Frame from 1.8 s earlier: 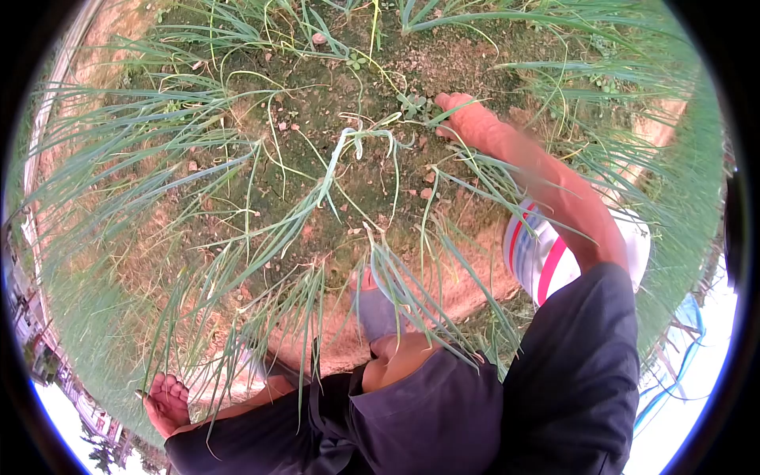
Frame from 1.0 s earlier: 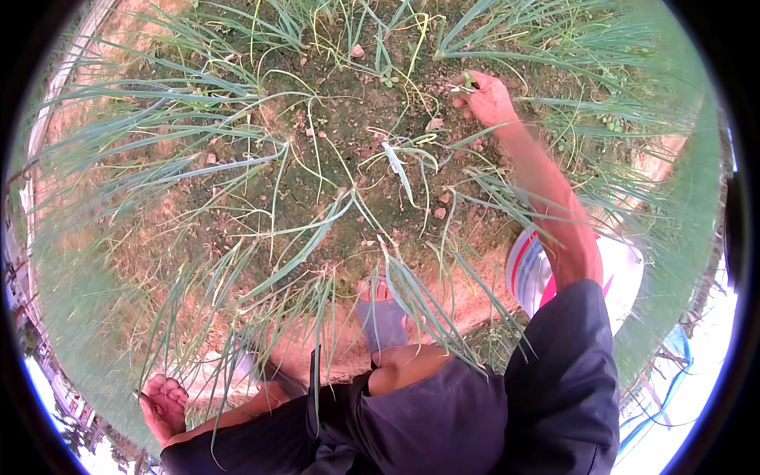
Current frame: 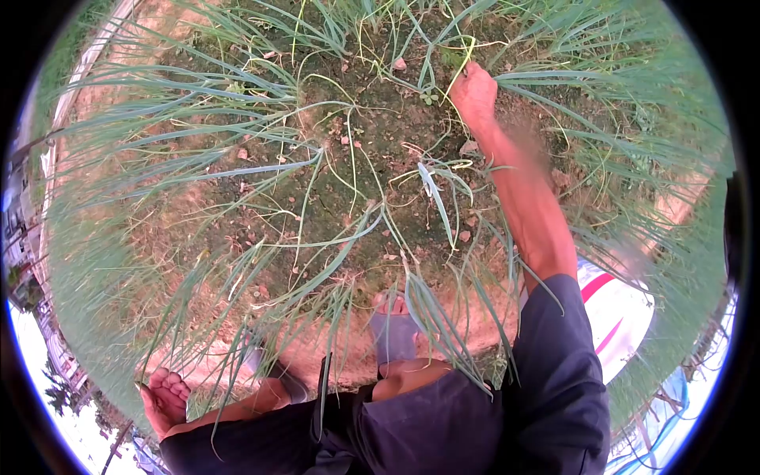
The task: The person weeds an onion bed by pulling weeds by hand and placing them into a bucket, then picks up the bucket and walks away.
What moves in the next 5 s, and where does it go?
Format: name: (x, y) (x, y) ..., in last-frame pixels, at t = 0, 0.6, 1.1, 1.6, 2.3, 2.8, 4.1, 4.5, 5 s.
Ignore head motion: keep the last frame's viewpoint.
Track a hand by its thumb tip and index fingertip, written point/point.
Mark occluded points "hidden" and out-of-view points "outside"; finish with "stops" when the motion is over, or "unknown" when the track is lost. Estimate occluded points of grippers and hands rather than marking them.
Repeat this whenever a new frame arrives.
left hand: (138, 384)/(161, 372) (139, 383)/(163, 372) (140, 382)/(161, 366) (142, 380)/(164, 365) (140, 380)/(165, 368) (152, 429)/(179, 411) (107, 266)/(126, 249) (239, 192)/(226, 193) (255, 186)/(239, 160)
right hand: (459, 75)/(463, 75) (461, 71)/(465, 70) (457, 76)/(456, 71) (448, 89)/(454, 87) (387, 133)/(394, 126) (365, 124)/(365, 116) (584, 122)/(583, 82) (636, 337)/(639, 329) (365, 142)/(371, 141)

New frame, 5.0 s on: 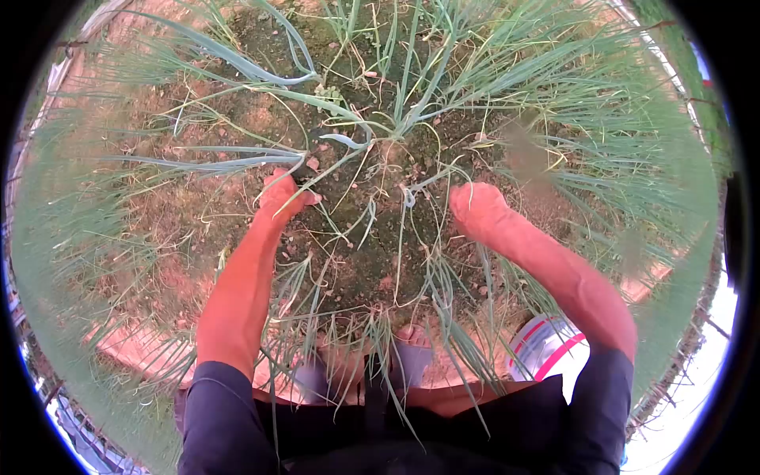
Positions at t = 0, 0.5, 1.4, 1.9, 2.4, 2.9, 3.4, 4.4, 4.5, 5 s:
handful of weeds with soil: (331, 96) (331, 96) (342, 91) (349, 88) hidden hidden hidden hidden hidden hidden
left hand: (315, 200)/(301, 166) (317, 199)/(298, 170) (309, 198)/(304, 174) (310, 198)/(301, 175) (310, 202)/(302, 173) (311, 204)/(304, 175) (312, 194)/(282, 179) (295, 190)/(285, 183) (298, 191)/(283, 183) (299, 177)/(280, 177)
right hand: (462, 207)/(465, 207) (352, 99)/(356, 104) (321, 96)/(320, 92) (346, 86)/(344, 84) (378, 45)/(384, 37) (390, 21)/(396, 20) (375, 19)/(377, 15) (346, 2)/(353, 4) outside (280, 9)/(282, 9)

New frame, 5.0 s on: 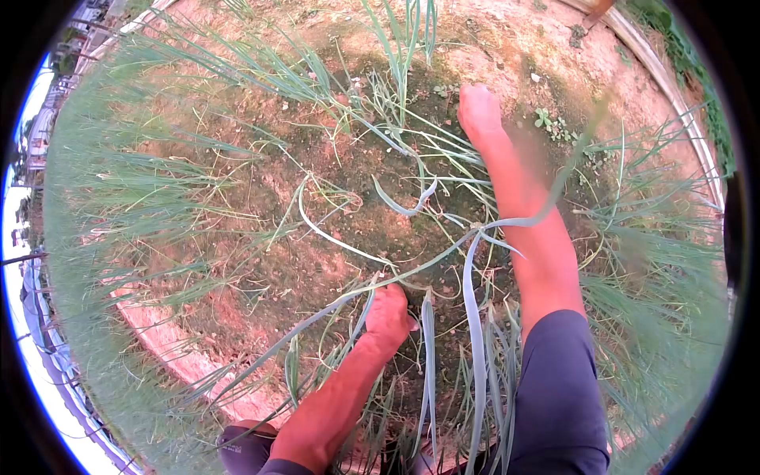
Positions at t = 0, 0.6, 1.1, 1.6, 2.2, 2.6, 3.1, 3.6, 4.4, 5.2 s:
left hand: (411, 305)/(393, 296) (402, 311)/(393, 300) (406, 308)/(392, 299) (405, 315)/(393, 301) (407, 320)/(392, 296) (405, 309)/(391, 299) (401, 305)/(394, 296) (402, 311)/(393, 296) (405, 309)/(395, 301) (393, 302)/(387, 296)
right hand: (467, 99)/(467, 98) (469, 93)/(472, 93) (456, 92)/(456, 85) (439, 100)/(446, 98) (411, 139)/(417, 136) (396, 136)/(391, 130) (478, 108)/(477, 105) (472, 108)/(472, 105) (558, 136)/(559, 133) (551, 126)/(556, 131)

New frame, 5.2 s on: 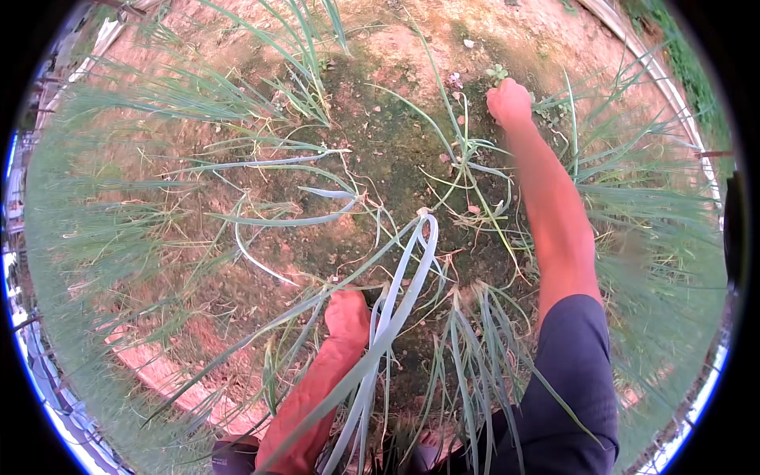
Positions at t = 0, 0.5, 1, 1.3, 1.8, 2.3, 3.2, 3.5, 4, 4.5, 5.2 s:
white bucket with red stripes: hidden hidden hidden hidden hidden hidden (533, 472) (533, 472) outside (557, 472) (602, 441)
handful of weeds with soil: (496, 74) hidden hidden hidden hidden hidden (649, 436) outside hidden hidden hidden
left hand: (356, 303)/(348, 298) (363, 310)/(353, 302) (363, 305)/(353, 301) (371, 312)/(357, 300) (379, 317)/(355, 293) (375, 321)/(352, 297) (382, 328)/(373, 306) (382, 322)/(366, 312) outside/(443, 443) outside outside
right hand: (493, 91)/(500, 95) (479, 89)/(487, 89) (447, 71)/(460, 70) (466, 83)/(469, 90) (554, 147)/(559, 151) (542, 142)/(544, 147) (668, 434)/(676, 414) outside outside outside (598, 466)/(594, 458)

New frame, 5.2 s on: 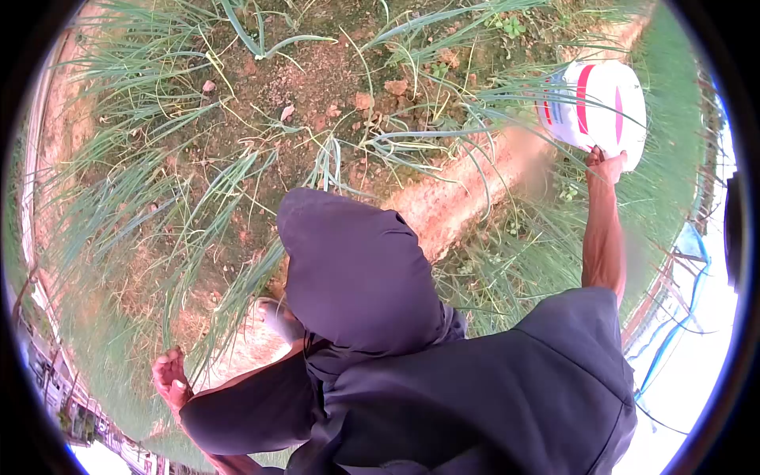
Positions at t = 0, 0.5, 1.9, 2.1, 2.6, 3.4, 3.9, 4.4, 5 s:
few thin weed sprigs: hidden hidden hidden (475, 149) hidden hidden hidden (430, 149) hidden
left hand: (178, 386)/(162, 356) (129, 342)/(108, 304) (155, 318)/(149, 296) (157, 314)/(147, 291) (162, 314)/(155, 291) (169, 305)/(166, 289) (168, 304)/(167, 289) (166, 303)/(167, 289) (165, 297)/(168, 283)
right hand: (625, 151)/(606, 143) (599, 157)/(588, 153) (492, 123)/(499, 111) (473, 153)/(474, 141) (431, 146)/(436, 134) (431, 140)/(432, 138) (419, 149)/(431, 142) (436, 150)/(432, 150) (390, 144)/(383, 132)

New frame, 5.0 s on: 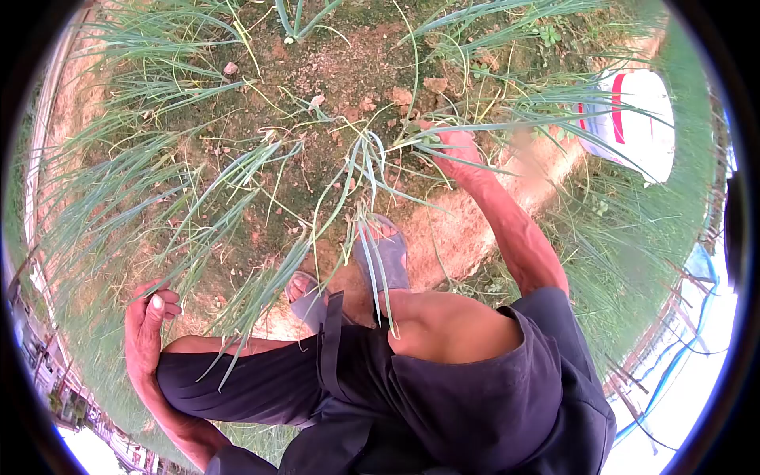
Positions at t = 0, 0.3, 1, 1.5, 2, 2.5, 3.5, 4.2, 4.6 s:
left hand: (156, 298)/(163, 282) (157, 296)/(163, 282) (157, 303)/(160, 285) (177, 321)/(175, 289) (177, 329)/(173, 293) (158, 268)/(162, 242) (167, 286)/(172, 283) (168, 274)/(175, 274) (170, 269)/(175, 265)
right hand: (430, 143)/(423, 130) (423, 136)/(427, 130) (437, 138)/(437, 130) (438, 220)/(437, 218) (493, 206)/(497, 203) (536, 167)/(538, 165) (529, 95)/(532, 94) (523, 92)/(526, 103) (527, 96)/(519, 98)

